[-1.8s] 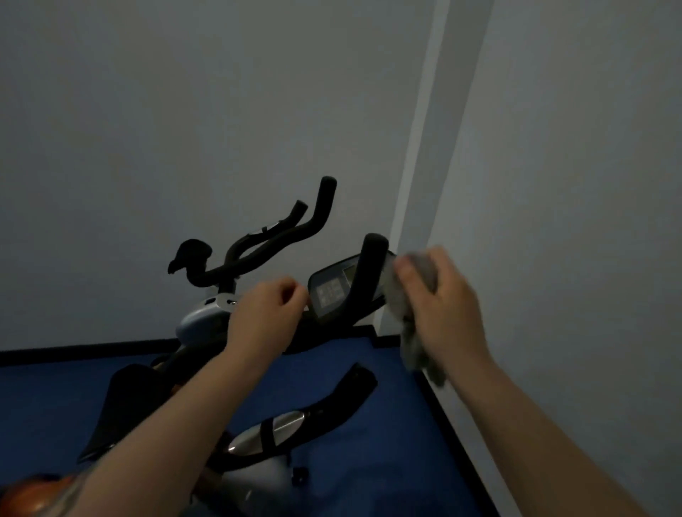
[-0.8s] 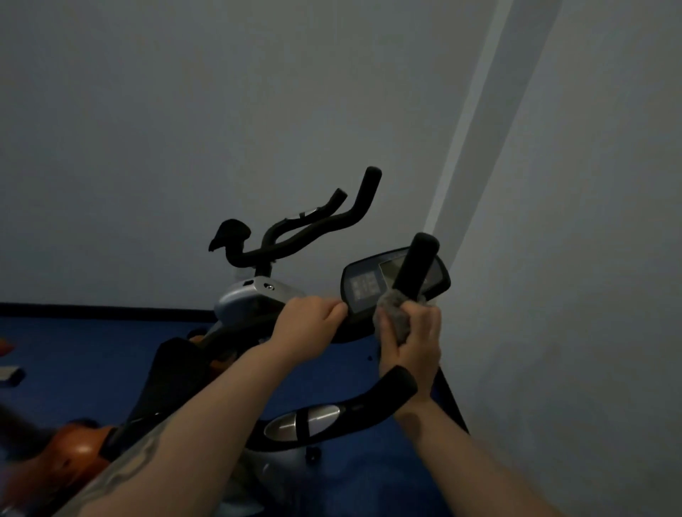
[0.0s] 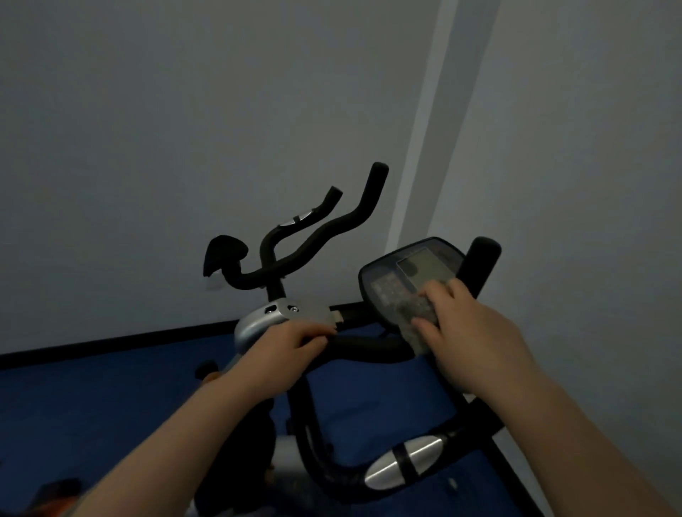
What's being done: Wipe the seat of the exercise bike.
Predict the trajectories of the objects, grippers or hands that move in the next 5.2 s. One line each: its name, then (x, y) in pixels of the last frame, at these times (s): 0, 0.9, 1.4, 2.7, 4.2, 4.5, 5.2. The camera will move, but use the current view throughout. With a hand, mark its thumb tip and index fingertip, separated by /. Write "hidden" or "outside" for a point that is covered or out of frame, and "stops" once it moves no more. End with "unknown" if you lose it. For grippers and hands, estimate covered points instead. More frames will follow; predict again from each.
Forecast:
gray cleaning cloth: (419, 320) (324, 304) (322, 317) (398, 286) (411, 279) (417, 281) (405, 263)
left hand: (326, 334)/(342, 330) (261, 306)/(270, 303) (255, 307)/(270, 307) (336, 285)/(345, 285) (314, 308)/(328, 309) stops
right hand: (413, 310)/(421, 295) (321, 277)/(321, 285) (312, 301)/(332, 298) (392, 305)/(384, 280) (383, 296)/(386, 268) (392, 302)/(397, 269) (385, 269)/(390, 245)

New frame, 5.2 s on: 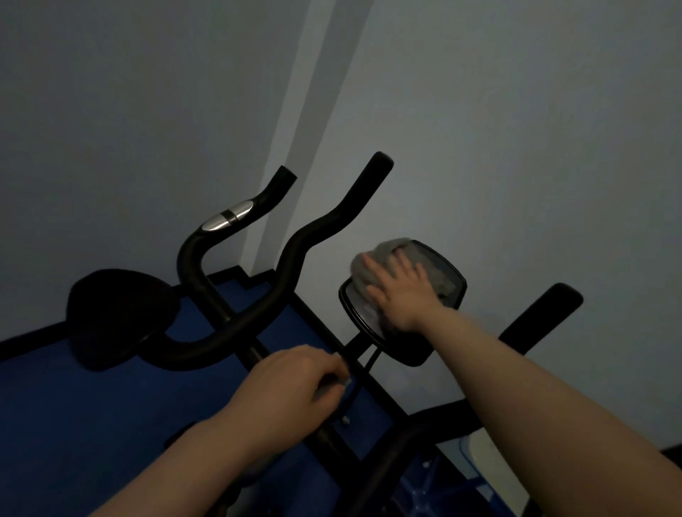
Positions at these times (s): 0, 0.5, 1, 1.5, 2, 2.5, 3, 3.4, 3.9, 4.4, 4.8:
gray cleaning cloth: (392, 275) (412, 280) (433, 282) (390, 313) (388, 272) (417, 256) (437, 298) (431, 276) (377, 280) (415, 281) (352, 383)
left hand: (344, 380)/(352, 374) (346, 380)/(354, 372) (346, 378)/(355, 371) (350, 378)/(356, 370) (347, 377)/(356, 371) (345, 378)/(353, 370) (345, 378)/(354, 369) (346, 378)/(354, 370) (344, 378)/(353, 372) (335, 372)/(350, 371) (292, 375)/(311, 366)
right hand: (369, 284)/(366, 251) (380, 295)/(380, 260) (402, 282)/(415, 250) (360, 341)/(350, 302) (368, 274)/(361, 256) (388, 258)/(383, 242) (405, 294)/(438, 274) (396, 278)/(405, 246) (349, 291)/(350, 256) (385, 282)/(393, 252) (338, 373)/(340, 339)

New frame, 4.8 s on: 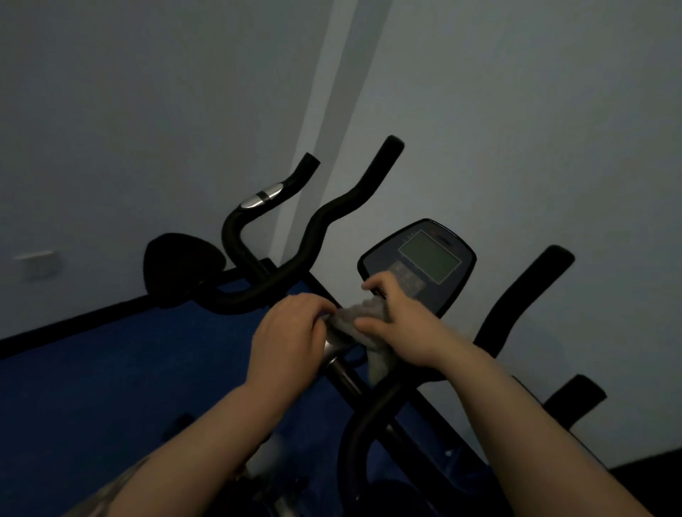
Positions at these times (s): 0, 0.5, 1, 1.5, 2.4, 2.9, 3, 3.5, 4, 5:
gray cleaning cloth: (365, 328) (342, 373) (343, 372) (353, 382) (350, 383) (338, 356) (347, 378) (340, 363) (350, 383) (368, 359)
left hand: (316, 320)/(332, 314) (304, 334)/(320, 319) stops
right hand: (354, 319)/(356, 293) (326, 383)/(334, 365) (327, 381)/(341, 357) (337, 395)/(354, 374) (333, 399)/(353, 380) (323, 380)/(345, 363) (329, 395)/(351, 374) (325, 383)/(343, 365) (338, 401)/(356, 379) (352, 371)/(369, 360)

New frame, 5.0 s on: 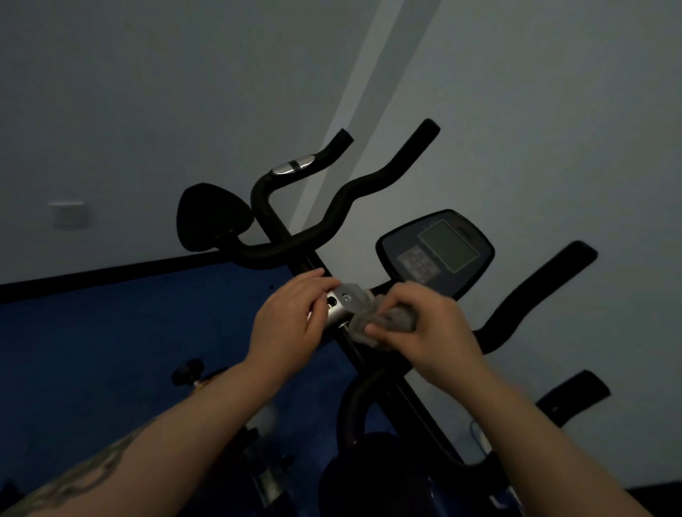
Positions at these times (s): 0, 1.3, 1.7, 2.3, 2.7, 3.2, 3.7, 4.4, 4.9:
gray cleaning cloth: (379, 322) (422, 417) (416, 408) (446, 453) (426, 422) (407, 402) (427, 427) (415, 411) (411, 420)
left hand: (318, 295)/(335, 285) (366, 412)/(368, 406) (369, 412)/(362, 402) (368, 413)/(366, 412) (357, 409)/(360, 404) (361, 410)/(366, 401) (373, 418)/(379, 410) (378, 423)/(380, 415) (373, 420)/(376, 415)
right hand: (363, 333)/(381, 322) (401, 430)/(429, 429) (395, 416)/(418, 413) (429, 471)/(454, 455) (403, 435)/(431, 427) (388, 409)/(412, 408) (404, 441)/(427, 437) (390, 421)/(414, 417) (395, 432)/(407, 409)

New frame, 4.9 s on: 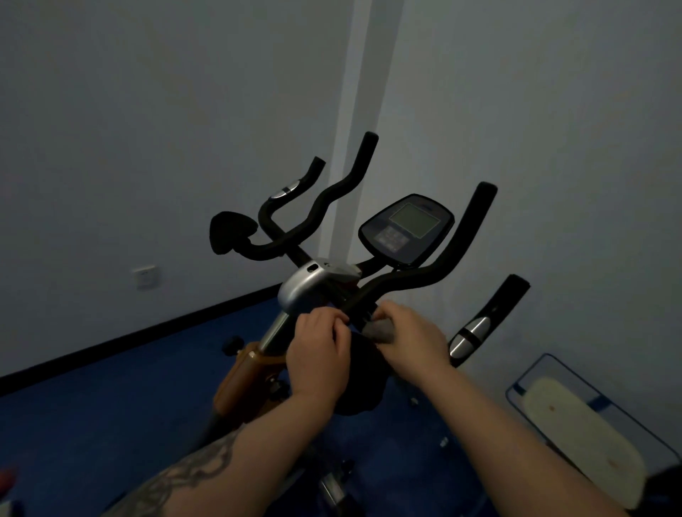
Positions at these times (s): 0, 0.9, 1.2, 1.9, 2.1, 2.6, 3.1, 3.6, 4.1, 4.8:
gray cleaning cloth: (377, 330) (381, 321) (382, 324) (423, 358) (417, 351) (448, 337) (467, 324) (493, 293) (499, 294) (499, 309)
left hand: (339, 322)/(346, 325) (338, 320)/(346, 324) (338, 320)/(346, 324) (337, 321)/(346, 325) (338, 322)/(347, 326) (336, 322)/(347, 322) (423, 319)/(428, 311) (449, 309)/(466, 325) (459, 319)/(455, 343) (445, 317)/(451, 336)
right hand: (367, 341)/(373, 323) (367, 332)/(384, 323) (370, 330)/(385, 325) (418, 381)/(419, 357) (397, 360)/(412, 359) (451, 328)/(446, 327) (461, 333)/(453, 323) (497, 286)/(495, 279) (501, 255)/(503, 277) (508, 300)/(513, 282)

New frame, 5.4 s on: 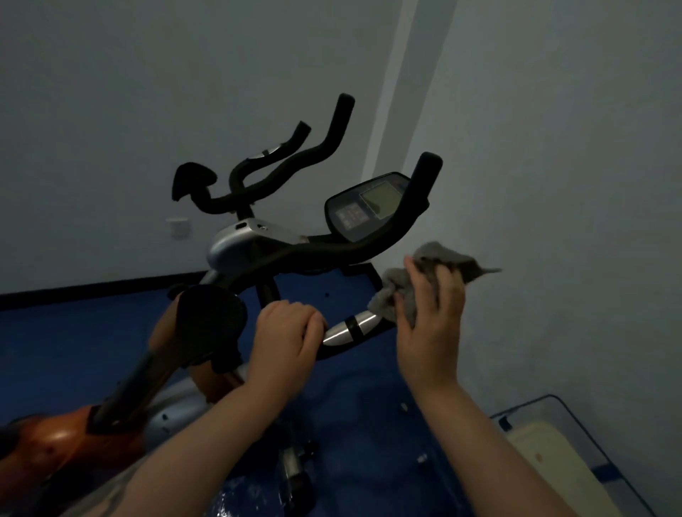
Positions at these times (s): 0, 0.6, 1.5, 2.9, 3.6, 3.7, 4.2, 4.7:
gray cleaning cloth: (424, 277) (395, 298) (383, 316) (274, 289) (343, 316) (343, 319) (370, 308) (412, 275)
left hand: (314, 312)/(318, 334) (298, 317)/(312, 332) (312, 319)/(302, 337) (220, 279)/(220, 295) (243, 277)/(244, 281) (272, 274)/(272, 280) (301, 291)/(296, 298) (299, 291)/(296, 296)
right hand: (398, 289)/(411, 257) (394, 301)/(395, 282) (341, 330)/(348, 315) (265, 278)/(275, 298) (307, 345)/(330, 314) (314, 340)/(346, 308) (395, 295)/(418, 300) (409, 264)/(418, 252)

